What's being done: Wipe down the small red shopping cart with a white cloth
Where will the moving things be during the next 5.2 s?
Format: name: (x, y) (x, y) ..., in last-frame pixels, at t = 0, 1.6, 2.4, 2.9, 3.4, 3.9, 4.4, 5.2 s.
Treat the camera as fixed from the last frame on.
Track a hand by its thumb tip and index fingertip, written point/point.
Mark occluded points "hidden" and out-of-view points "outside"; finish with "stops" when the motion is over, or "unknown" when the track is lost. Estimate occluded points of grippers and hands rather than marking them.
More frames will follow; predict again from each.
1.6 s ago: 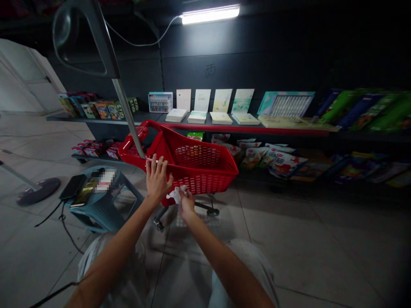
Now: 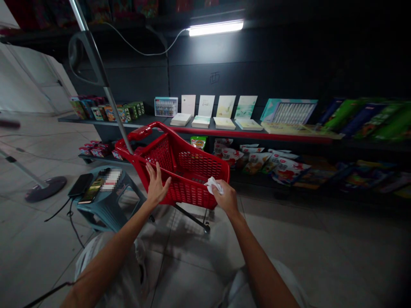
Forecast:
small red shopping cart: (179, 171) (180, 177) (177, 178) (177, 178) (177, 178) (176, 179) (174, 180) (173, 182)
white cloth: (214, 185) (189, 201) (206, 199) (198, 206) (197, 206) (191, 210) (183, 217) (179, 221)
right hand: (214, 186)/(213, 184) (191, 209)/(184, 204) (216, 209)/(202, 201) (208, 216)/(194, 209) (207, 216)/(194, 210) (199, 220)/(187, 214) (187, 224)/(179, 217) (183, 232)/(176, 222)

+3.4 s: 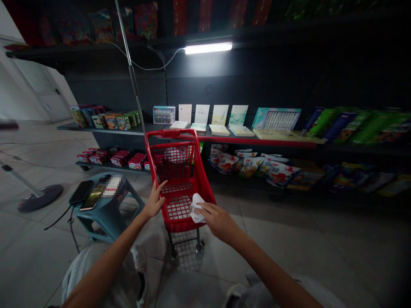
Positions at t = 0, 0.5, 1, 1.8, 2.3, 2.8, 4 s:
small red shopping cart: (178, 182) (177, 183) (175, 184) (174, 186) (180, 193) (182, 196) (179, 196)
white cloth: (198, 208) (192, 212) (185, 218) (181, 222) (170, 173) (167, 171) (188, 171)
left hand: (166, 196)/(167, 181) (159, 191)/(156, 175) (162, 189)/(155, 176) (159, 181)/(157, 170) (159, 186)/(158, 171) (161, 196)/(157, 173) (158, 194)/(157, 173)
right hand: (208, 217)/(195, 212) (200, 221)/(189, 216) (189, 225)/(181, 219) (185, 233)/(178, 224) (177, 177)/(174, 169) (171, 177)/(167, 172) (186, 174)/(188, 170)

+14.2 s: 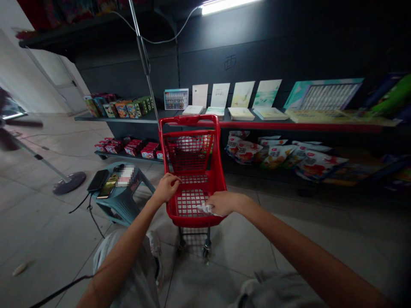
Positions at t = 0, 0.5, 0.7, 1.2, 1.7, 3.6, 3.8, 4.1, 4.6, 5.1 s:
small red shopping cart: (192, 174) (191, 174) (191, 174) (192, 177) (204, 181) (230, 169) (231, 170) (228, 169) (223, 169) (223, 165)
white cloth: (205, 207) (197, 207) (198, 206) (203, 216) (210, 214) (191, 184) (185, 183) (195, 181) (255, 160) (297, 160)
left hand: (177, 181)/(181, 182) (171, 176)/(175, 176) (180, 188)/(184, 188) (202, 227)/(201, 227) (195, 226)/(191, 231) (192, 197)/(185, 189) (193, 196)/(184, 187) (194, 197)/(188, 186) (191, 190)/(186, 185) (192, 190)/(189, 187)
right hand: (212, 210)/(210, 213) (201, 209)/(203, 209) (201, 210)/(203, 208) (206, 218)/(207, 215) (212, 215)/(213, 216) (186, 183)/(189, 177) (182, 185)/(185, 178) (198, 181)/(201, 182) (263, 170)/(258, 167) (287, 167)/(291, 159)

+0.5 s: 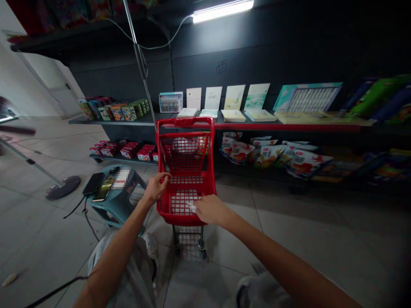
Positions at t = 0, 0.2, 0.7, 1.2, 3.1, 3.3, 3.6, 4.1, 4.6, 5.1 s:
small red shopping cart: (186, 175) (186, 174) (188, 178) (198, 181) (223, 169) (224, 170) (222, 169) (217, 169) (217, 166) (215, 166)
white cloth: (193, 206) (193, 205) (199, 215) (204, 213) (187, 184) (181, 184) (191, 182) (246, 160) (284, 159) (209, 171)
left hand: (167, 177)/(171, 177) (176, 189)/(180, 189) (197, 226)/(197, 226) (190, 225)/(187, 230) (188, 197)/(181, 189) (188, 196)/(180, 187) (190, 197)/(184, 186) (186, 190)/(182, 186) (187, 190)/(185, 188) (186, 190)/(184, 191)
right hand: (196, 208)/(198, 208) (197, 209)/(199, 208) (201, 216)/(203, 214) (207, 213)/(208, 215) (181, 183)/(185, 177) (178, 186)/(180, 179) (193, 181)/(196, 182) (253, 169)/(249, 166) (275, 166)/(279, 158) (213, 178)/(210, 173)

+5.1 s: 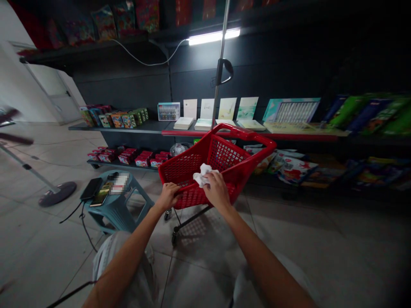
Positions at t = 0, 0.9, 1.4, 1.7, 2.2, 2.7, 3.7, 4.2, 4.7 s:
white cloth: (203, 175) (220, 164) (217, 167) (219, 170) (232, 167) (231, 169) (229, 170) (225, 170) (225, 170)
right hand: (207, 183)/(204, 177) (225, 172)/(222, 167) (216, 170)/(220, 170) (222, 175)/(222, 172) (236, 172)/(235, 166) (235, 173)/(234, 168) (232, 174)/(232, 169) (228, 173)/(229, 169) (230, 175)/(228, 169)

